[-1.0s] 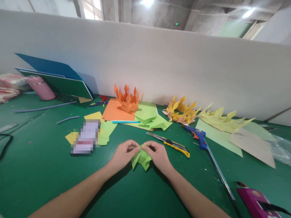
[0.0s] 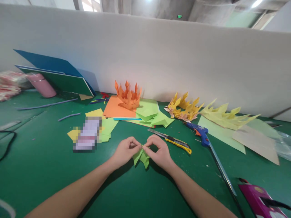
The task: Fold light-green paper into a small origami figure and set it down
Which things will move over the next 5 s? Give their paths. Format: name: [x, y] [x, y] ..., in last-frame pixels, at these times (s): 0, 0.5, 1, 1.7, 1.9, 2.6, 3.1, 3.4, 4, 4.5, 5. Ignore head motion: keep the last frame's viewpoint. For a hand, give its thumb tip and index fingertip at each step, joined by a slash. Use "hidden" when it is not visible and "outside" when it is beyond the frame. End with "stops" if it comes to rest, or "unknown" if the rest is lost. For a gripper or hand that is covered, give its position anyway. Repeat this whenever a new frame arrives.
folded light-green origami paper: [142, 157] [143, 157] [143, 157] [143, 160] [140, 153] [142, 151] [143, 143] stops
left hand: [142, 147]/[138, 147] [142, 148]/[138, 149] [141, 148]/[139, 148] [142, 149]/[141, 150] [140, 143]/[138, 144] [141, 140]/[139, 143] [141, 139]/[139, 138] [141, 140]/[134, 142] [144, 145]/[139, 145] [141, 142]/[137, 142] [140, 141]/[136, 143]
right hand: [145, 145]/[147, 151] [144, 145]/[144, 148] [144, 145]/[144, 149] [145, 148]/[146, 150] [144, 143]/[145, 144] [146, 140]/[144, 144] [149, 138]/[151, 133] [153, 137]/[155, 134] [145, 142]/[143, 144] stops

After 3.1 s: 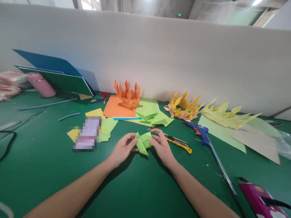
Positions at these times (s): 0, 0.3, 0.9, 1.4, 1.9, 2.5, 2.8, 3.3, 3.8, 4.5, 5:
folded light-green origami paper: [143, 143] [144, 141] [144, 141] [144, 142] [144, 142] [144, 142] [143, 143] [145, 140] [142, 145] [143, 144] [142, 150]
left hand: [141, 138]/[139, 137] [140, 140]/[134, 141] [143, 144]/[139, 144] [141, 142]/[137, 141] [140, 141]/[136, 143] [141, 140]/[135, 144] [139, 138]/[134, 142] [143, 145]/[138, 142] [140, 142]/[136, 139] [140, 144]/[142, 144] [140, 143]/[141, 143]
right hand: [149, 137]/[151, 133] [153, 137]/[155, 134] [144, 141]/[143, 143] [145, 142]/[143, 144] [145, 142]/[143, 145] [145, 142]/[143, 145] [144, 142]/[142, 146] [146, 141]/[144, 143] [144, 142]/[143, 143] stops

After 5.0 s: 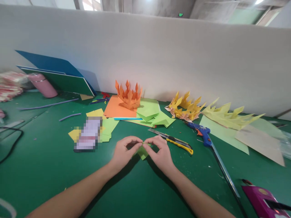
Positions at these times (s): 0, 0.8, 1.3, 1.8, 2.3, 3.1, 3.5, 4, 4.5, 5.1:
folded light-green origami paper: [143, 151] [138, 143] [138, 143] [136, 144] [138, 145] [135, 146] [138, 147] [138, 148] [137, 148] [136, 146]
left hand: [141, 144]/[141, 144] [143, 144]/[139, 135] [144, 145]/[138, 135] [141, 144]/[137, 136] [141, 147]/[138, 137] [140, 146]/[137, 138] [142, 147]/[137, 138] [142, 148]/[137, 138] [145, 146]/[138, 140] [141, 139]/[140, 141]
right hand: [144, 144]/[144, 146] [145, 142]/[147, 136] [145, 144]/[142, 139] [143, 145]/[140, 142] [146, 145]/[141, 143] [147, 147]/[138, 147] [144, 144]/[142, 142] [143, 145]/[144, 148] stops

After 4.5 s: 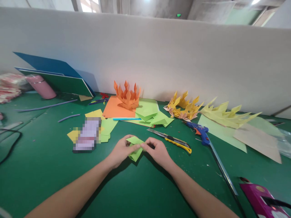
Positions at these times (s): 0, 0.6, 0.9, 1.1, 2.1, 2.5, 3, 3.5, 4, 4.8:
folded light-green origami paper: [136, 148] [135, 146] [135, 146] [136, 145] [139, 148] [140, 149] [140, 153] [139, 148] [143, 151] [145, 154]
left hand: [144, 145]/[137, 141] [140, 139]/[139, 141] [138, 136]/[138, 142] [138, 135]/[138, 141] [141, 140]/[141, 141] [139, 141]/[137, 141] [140, 146]/[136, 148] [139, 141]/[133, 144] [141, 147]/[139, 142] [140, 150]/[145, 144]
right hand: [142, 144]/[146, 149] [143, 144]/[145, 149] [142, 144]/[146, 149] [143, 143]/[146, 148] [143, 143]/[147, 147] [144, 142]/[145, 146] [142, 144]/[142, 147] [150, 134]/[145, 137] [146, 140]/[147, 145] [143, 141]/[145, 142]

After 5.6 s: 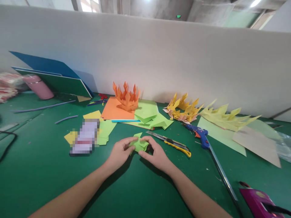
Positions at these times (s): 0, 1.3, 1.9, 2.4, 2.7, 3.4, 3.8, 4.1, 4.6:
folded light-green origami paper: [140, 144] [142, 151] [141, 152] [139, 150] [140, 149] [141, 151] [141, 152] [140, 152] [135, 143]
left hand: [136, 146]/[139, 139] [138, 149]/[143, 144] [138, 148]/[140, 149] [138, 149]/[132, 142] [139, 148]/[134, 141] [139, 150]/[136, 147] [140, 150]/[135, 154] [141, 149]/[135, 156] [138, 139]/[134, 142]
right hand: [141, 152]/[140, 143] [144, 146]/[145, 146] [143, 147]/[145, 148] [141, 149]/[143, 145] [143, 149]/[144, 144] [143, 149]/[144, 145] [143, 148]/[145, 144] [143, 148]/[145, 142] [140, 148]/[140, 141]

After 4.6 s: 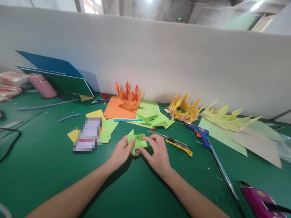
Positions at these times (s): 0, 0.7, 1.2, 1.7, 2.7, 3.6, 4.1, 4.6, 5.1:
left hand: [140, 138]/[135, 141] [139, 137]/[134, 142] [139, 138]/[135, 142] [139, 140]/[137, 143] [142, 145]/[140, 145] [142, 145]/[144, 135] [140, 147]/[137, 150] [141, 143]/[139, 143] [142, 144]/[140, 145]
right hand: [141, 147]/[142, 139] [142, 147]/[138, 149] [141, 150]/[137, 153] [139, 151]/[137, 157] [137, 154]/[136, 155] [143, 148]/[142, 150] [145, 147]/[143, 149] [143, 148]/[140, 144] [144, 144]/[144, 149]

